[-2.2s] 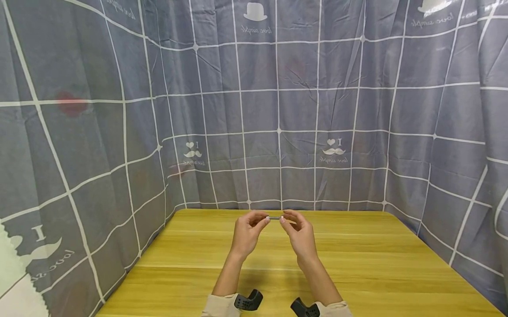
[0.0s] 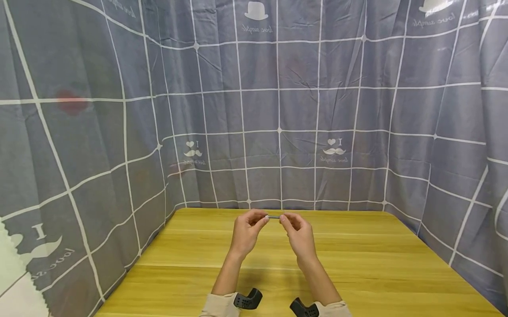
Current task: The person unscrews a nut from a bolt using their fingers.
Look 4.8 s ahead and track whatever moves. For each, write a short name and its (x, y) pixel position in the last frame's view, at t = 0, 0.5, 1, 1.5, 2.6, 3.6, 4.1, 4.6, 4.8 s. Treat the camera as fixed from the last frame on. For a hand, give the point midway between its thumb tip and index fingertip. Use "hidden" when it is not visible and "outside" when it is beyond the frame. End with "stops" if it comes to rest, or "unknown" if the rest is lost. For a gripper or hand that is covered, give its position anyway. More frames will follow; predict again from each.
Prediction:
small metal nut: (281, 217) (281, 217) (282, 217) (282, 216) (283, 217) (281, 218) (281, 217) (280, 280) (280, 280)

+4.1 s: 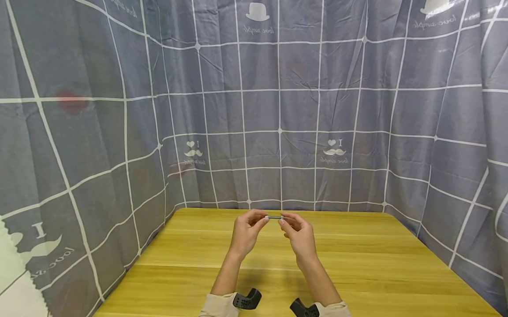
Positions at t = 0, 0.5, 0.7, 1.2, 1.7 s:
metal bolt: (274, 217) (278, 220) (268, 223) (262, 224) (258, 232)
small metal nut: (282, 217) (280, 280) stops
left hand: (266, 218) (267, 220) (261, 225) (255, 227) (252, 232)
right hand: (278, 218) (277, 221) (280, 226) (286, 229) (287, 229)

